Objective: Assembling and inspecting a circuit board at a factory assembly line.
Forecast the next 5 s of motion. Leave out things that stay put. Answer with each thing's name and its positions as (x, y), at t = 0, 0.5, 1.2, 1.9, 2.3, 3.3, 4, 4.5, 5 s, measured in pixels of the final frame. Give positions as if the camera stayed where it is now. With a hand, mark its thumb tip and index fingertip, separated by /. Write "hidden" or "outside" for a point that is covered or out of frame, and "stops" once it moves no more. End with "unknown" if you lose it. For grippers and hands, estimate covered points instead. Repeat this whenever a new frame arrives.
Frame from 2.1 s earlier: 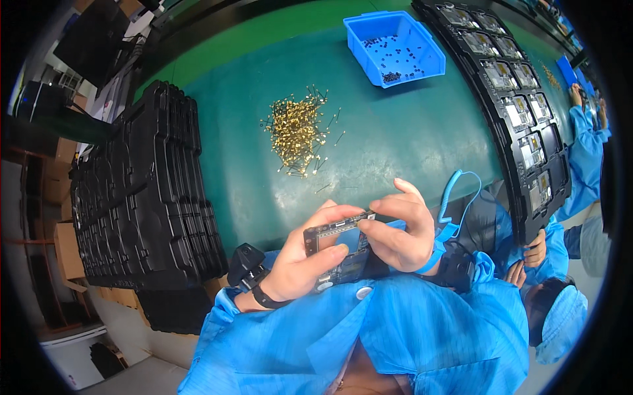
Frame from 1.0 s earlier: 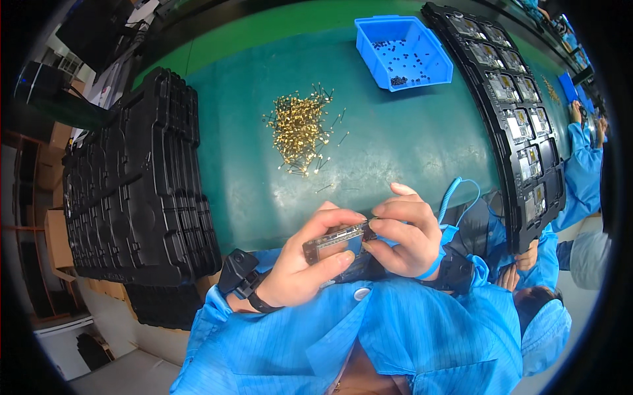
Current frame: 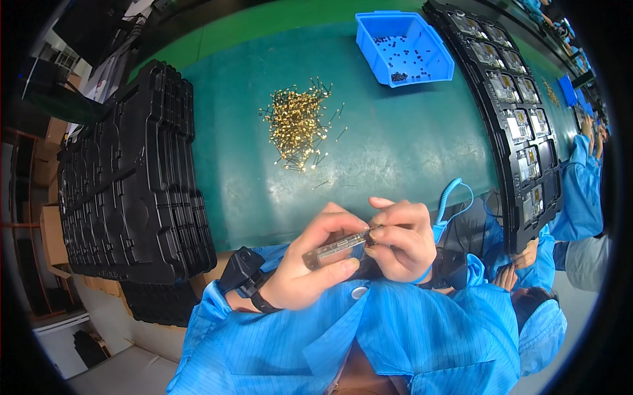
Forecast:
black circuit board with screen: (340, 253) (346, 252) (345, 248) (355, 258) (355, 259) (348, 261) (344, 255) stops
left hand: (353, 268)/(364, 227) (352, 266)/(363, 227) (350, 256)/(355, 231) (357, 259)/(363, 240) (358, 260)/(363, 242) (357, 270)/(366, 241) (355, 271)/(363, 237) (357, 268)/(357, 232) (354, 270)/(357, 232)
right hand: (360, 247)/(368, 235) (363, 247)/(369, 233) (377, 237)/(367, 217) (381, 244)/(373, 227) (378, 247)/(371, 228) (377, 251)/(375, 238) (376, 252)/(378, 235) (379, 249)/(388, 220) (379, 248)/(396, 221)

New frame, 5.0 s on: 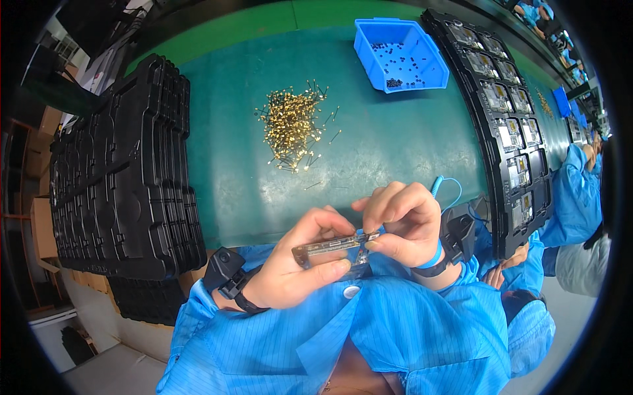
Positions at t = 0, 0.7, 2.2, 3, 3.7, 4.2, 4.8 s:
black circuit board with screen: (335, 253) (333, 252) (334, 238) (334, 232) (328, 229) stops
right hand: (369, 247)/(387, 220) (368, 244)/(386, 222) (354, 223)/(350, 213) (404, 263)/(386, 227) (395, 259)/(387, 235) (396, 249)/(386, 237) (394, 252)/(387, 238)

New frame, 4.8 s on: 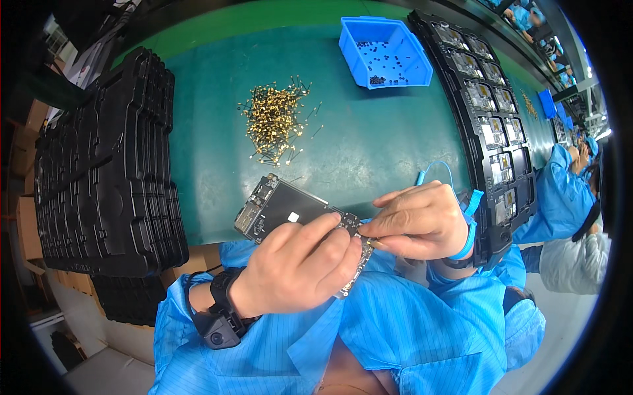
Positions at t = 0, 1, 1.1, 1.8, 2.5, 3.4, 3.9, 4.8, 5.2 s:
black circuit board with screen: (306, 222) (309, 224) (311, 224) (332, 233) (311, 241) (311, 223) (315, 233) (305, 217) (315, 232)
left hand: (343, 251)/(359, 241) (340, 253)/(361, 244) (341, 254)/(362, 244) (334, 249)/(347, 223) (322, 242)/(331, 200) (325, 235)/(322, 207) (331, 233)/(324, 213) (338, 244)/(350, 232) (342, 254)/(354, 243)
right hand: (376, 245)/(369, 231) (377, 242)/(372, 230) (378, 242)/(372, 228) (350, 242)/(350, 218) (350, 226)/(342, 201) (337, 206)/(339, 190) (339, 209)/(341, 188) (367, 240)/(367, 233) (378, 249)/(372, 247)

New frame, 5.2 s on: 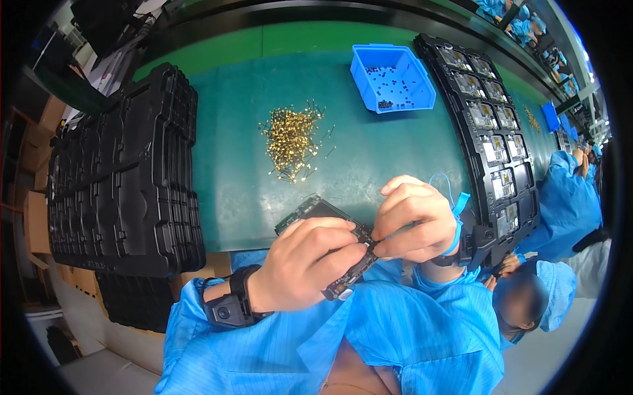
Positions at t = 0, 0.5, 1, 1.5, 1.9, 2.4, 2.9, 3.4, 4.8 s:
black circuit board with screen: (328, 239) (334, 252) (333, 250) (333, 243) (327, 236) (322, 226) (290, 197) (303, 199) (347, 239)
left hand: (351, 261)/(363, 249) (357, 272)/(364, 259) (354, 276)/(365, 263) (354, 271)/(368, 257) (351, 267)/(365, 257) (347, 252)/(360, 247) (296, 196)/(283, 166) (285, 169)/(276, 141) (341, 283)/(347, 280)
right hand: (384, 254)/(379, 252) (387, 260)/(381, 265) (398, 259)/(383, 267) (397, 253)/(389, 258) (397, 257)/(385, 258) (385, 249)/(393, 226) (350, 221)/(347, 190) (351, 224)/(343, 226) (373, 209)/(357, 196)

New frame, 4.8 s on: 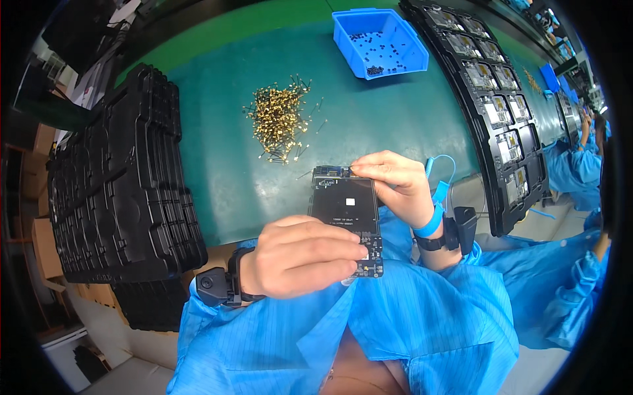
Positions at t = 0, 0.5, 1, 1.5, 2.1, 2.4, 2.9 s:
black circuit board with screen: (344, 219) (345, 219) (343, 217) (342, 144) (252, 49) (234, 12) outside
left hand: (344, 267)/(350, 263) (349, 272)/(366, 265) (340, 258)/(334, 209) (312, 189)/(280, 134) (307, 175)/(292, 146) (305, 175)/(292, 148) (304, 182)/(297, 166)
right hand: (373, 182)/(354, 170) (365, 184)/(356, 173) (362, 189)/(354, 179) (366, 188)/(357, 185) (292, 56)/(291, 69) (244, 19)/(245, 19) (276, 217)/(256, 191)

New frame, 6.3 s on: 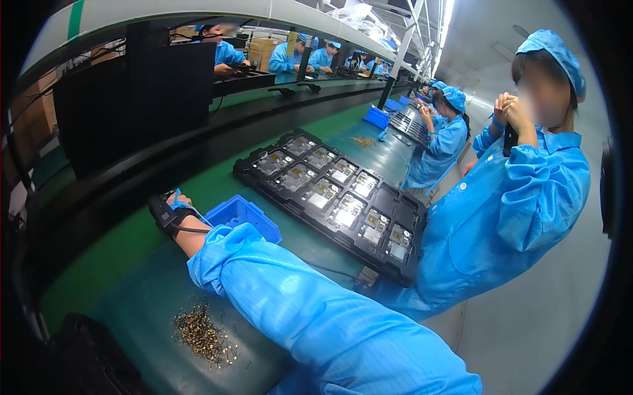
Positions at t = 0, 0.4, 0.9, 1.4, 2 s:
black circuit board with screen: hidden hidden (132, 181) (294, 303) (284, 311)
right hand: (157, 203)/(177, 200) (159, 206)/(170, 184) (132, 187)/(144, 168) (301, 306)/(300, 275) (291, 312)/(292, 288)

